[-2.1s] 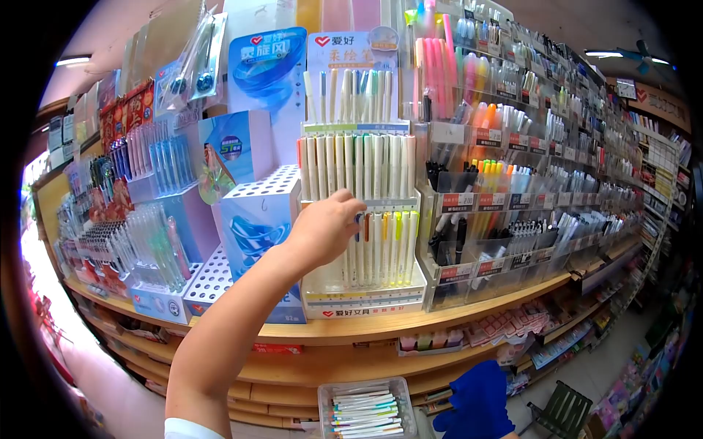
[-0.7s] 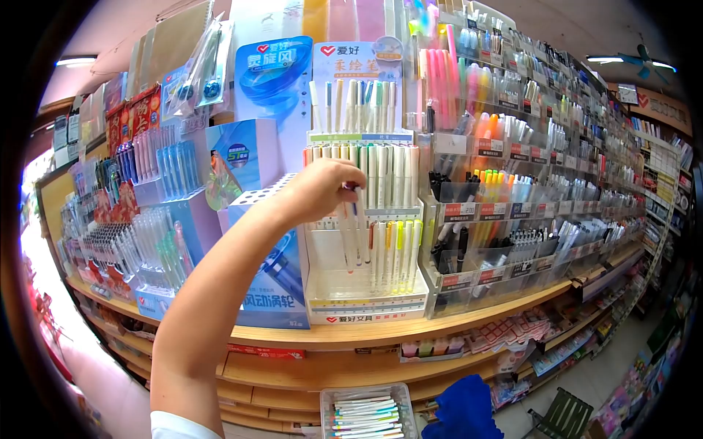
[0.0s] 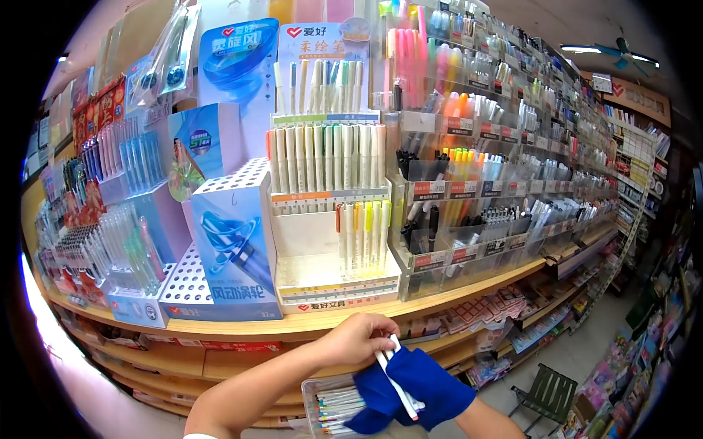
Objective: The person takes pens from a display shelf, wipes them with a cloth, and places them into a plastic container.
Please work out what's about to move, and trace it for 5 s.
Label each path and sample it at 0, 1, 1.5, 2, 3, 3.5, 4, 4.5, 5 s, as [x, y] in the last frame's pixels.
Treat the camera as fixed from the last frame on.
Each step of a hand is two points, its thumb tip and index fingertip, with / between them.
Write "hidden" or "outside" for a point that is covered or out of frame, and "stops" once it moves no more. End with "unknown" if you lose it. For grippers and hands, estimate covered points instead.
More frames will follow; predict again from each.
blue cloth: [417, 391] [420, 405] [399, 401] [404, 408] [409, 386] [413, 384] [439, 371] [444, 383] [449, 389]
bunch of white pens with red and purple tips: [397, 376] [348, 369] [360, 375] [365, 373] [387, 404] [386, 403] [403, 404] [351, 397] hidden
left hand: [394, 346]/[399, 339] [348, 355]/[361, 359] [370, 369]/[383, 370] [381, 381]/[394, 377] [398, 413]/[395, 420] [398, 413]/[399, 422] [397, 417]/[393, 415] [356, 404]/[354, 382] [343, 216]/[347, 198]
right hand: [388, 376]/[384, 374] [389, 426]/[385, 402] [361, 388]/[362, 391] [367, 419]/[367, 405] [381, 401]/[377, 382] [383, 387]/[384, 375] [412, 366]/[421, 354] [427, 368]/[435, 362] [453, 347]/[447, 364]

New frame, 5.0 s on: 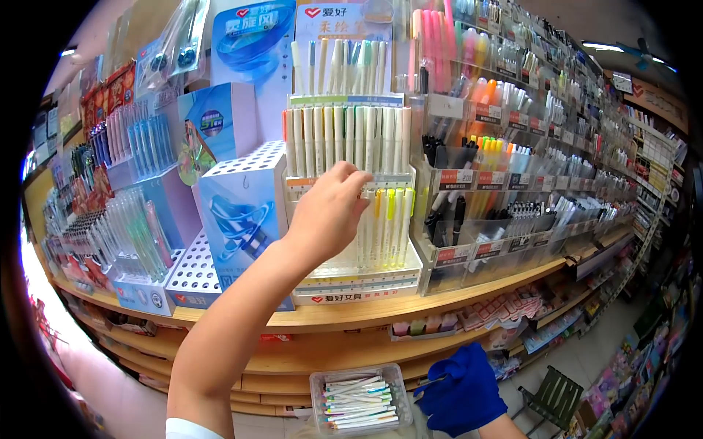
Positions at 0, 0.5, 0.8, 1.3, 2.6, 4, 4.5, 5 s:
blue cloth: [462, 391] [462, 395] [459, 395] [459, 374] [424, 405] [422, 412] [427, 403] [425, 383]
bunch of white pens with orange and yellow clips: [369, 229] [375, 223] [372, 207] [399, 328] [393, 393] [381, 368] [378, 375] [410, 404]
left hand: [363, 204]/[369, 184] [377, 199]/[378, 190] [375, 178]/[378, 167] [379, 286]/[386, 272] [389, 363]/[389, 362] [391, 370]/[402, 370] [382, 376]/[391, 378] [414, 408]/[417, 411]
right hand: [471, 347]/[463, 365] [468, 357]/[455, 370] [463, 356]/[458, 370] [433, 348]/[423, 348] [387, 396]/[389, 397] [389, 416]/[386, 407] [398, 407]/[401, 399] [409, 362]/[401, 360]

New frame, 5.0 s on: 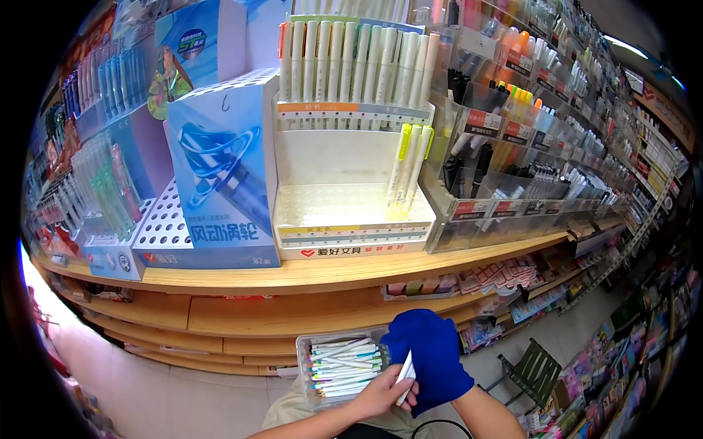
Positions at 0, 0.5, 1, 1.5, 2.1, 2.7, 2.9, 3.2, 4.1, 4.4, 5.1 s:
blue cloth: [428, 356] [427, 359] [458, 339] [443, 357] [458, 354] [465, 365] [469, 371] [473, 373] [458, 373] stops
bunch of white pens with orange and yellow clips: [405, 375] [400, 369] [407, 361] [396, 369] [352, 369] hidden hidden hidden hidden hidden hidden
left hand: [411, 380]/[414, 383] [408, 374]/[409, 377] [394, 381]/[393, 381] [379, 385]/[381, 381] [348, 370]/[349, 346] [416, 135]/[427, 119] [423, 136]/[426, 129] [422, 137]/[425, 127] [420, 114]/[424, 117] [417, 115]/[425, 110] [420, 116]/[419, 112]
right hand: [411, 330]/[402, 327] [410, 329]/[413, 327] [433, 319]/[440, 307] [414, 369]/[410, 347] [427, 369]/[438, 348] [436, 375]/[443, 359] [445, 378]/[449, 367] [446, 373]/[448, 364] [444, 344]/[439, 346] [446, 351]/[446, 353] [446, 342]/[437, 343]

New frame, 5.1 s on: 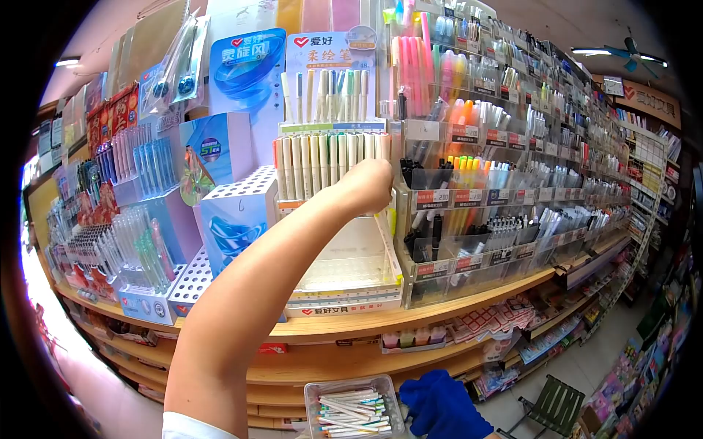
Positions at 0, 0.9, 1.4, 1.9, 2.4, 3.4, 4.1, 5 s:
blue cloth: [443, 406] [449, 392] [411, 408] [409, 417] [404, 415] [405, 391] [409, 401] [416, 391]
bunch of white pens with neon yellow clips: [387, 236] [391, 342] [393, 402] [376, 388] [376, 378] [395, 412] [394, 410] [397, 403]
left hand: [384, 201]/[383, 198] [386, 301]/[391, 292] [396, 368]/[394, 367] [377, 364]/[375, 367] [366, 362]/[368, 359] [398, 416]/[404, 413] [400, 420]/[398, 429] [401, 418]/[404, 418]
right hand: [428, 380]/[422, 382] [416, 373]/[406, 373] [380, 393]/[373, 392] [374, 414]/[373, 404] [367, 410]/[365, 397] [376, 384]/[384, 376] [382, 408]/[384, 385] [389, 380]/[392, 374]

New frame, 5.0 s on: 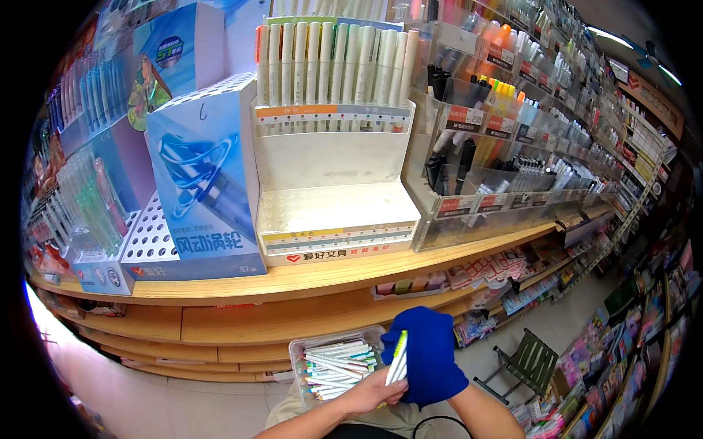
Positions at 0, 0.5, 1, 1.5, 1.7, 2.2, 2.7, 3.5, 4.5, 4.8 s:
blue cloth: [428, 354] [450, 340] [433, 375] [423, 366] [426, 365] [422, 369] [420, 374] [404, 375] [426, 349] [431, 351]
bunch of white pens with neon yellow clips: [398, 362] [395, 368] [387, 351] [391, 358] [397, 352] [404, 329] [391, 353] [367, 339] [386, 363] [387, 361]
left hand: [408, 383]/[409, 383] [397, 380]/[419, 374] [394, 364]/[404, 359] [398, 376]/[398, 381] [403, 370]/[406, 373] [405, 370]/[408, 375] [395, 327]/[394, 319] [363, 312]/[364, 308] [400, 372]/[402, 371] [396, 365]/[401, 366]
right hand: [396, 341]/[399, 334] [416, 341]/[418, 326] [392, 382]/[393, 353] [389, 371]/[395, 358] [401, 342]/[399, 340] [397, 351]/[393, 351] [396, 381]/[383, 368] [373, 376]/[374, 364] [392, 362]/[387, 333] [391, 359]/[390, 323]

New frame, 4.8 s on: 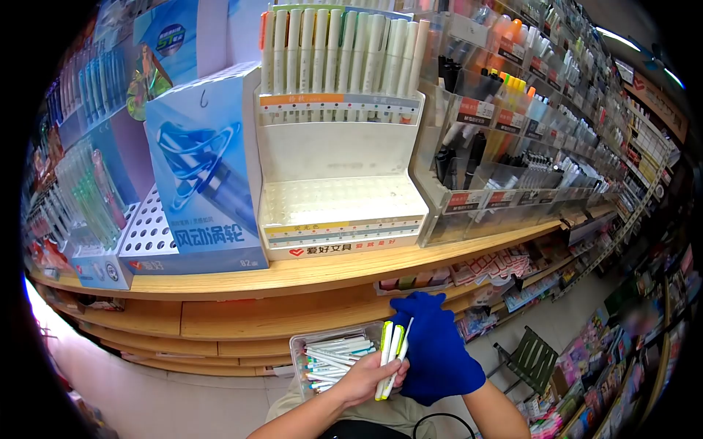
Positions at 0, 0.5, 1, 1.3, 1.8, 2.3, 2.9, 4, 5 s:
blue cloth: [436, 349] [445, 337] [460, 328] [469, 338] [446, 367] [467, 367] [488, 365] [462, 334] [472, 342]
bunch of white pens with neon yellow clips: [390, 358] [394, 366] [408, 367] [408, 365] [398, 366] [365, 359] [352, 353] stops
bunch of white pens with coral and brown clips: [280, 53] [280, 53] [280, 53] [280, 53] [280, 53] [280, 53] [280, 53] [283, 45] [287, 37]
left hand: [400, 363]/[404, 363] [402, 370]/[406, 370] [408, 383]/[413, 368] [390, 373]/[406, 342] [380, 375]/[393, 348] [353, 362]/[364, 340] [314, 2]/[296, 8] [303, 9]/[297, 8] outside
right hand: [395, 356]/[394, 319] [412, 329]/[413, 307] [422, 318]/[433, 286] [437, 334]/[451, 304] [417, 372]/[418, 346] [443, 381]/[441, 374] [466, 403]/[473, 402] [443, 378]/[450, 372] [447, 369]/[453, 372]

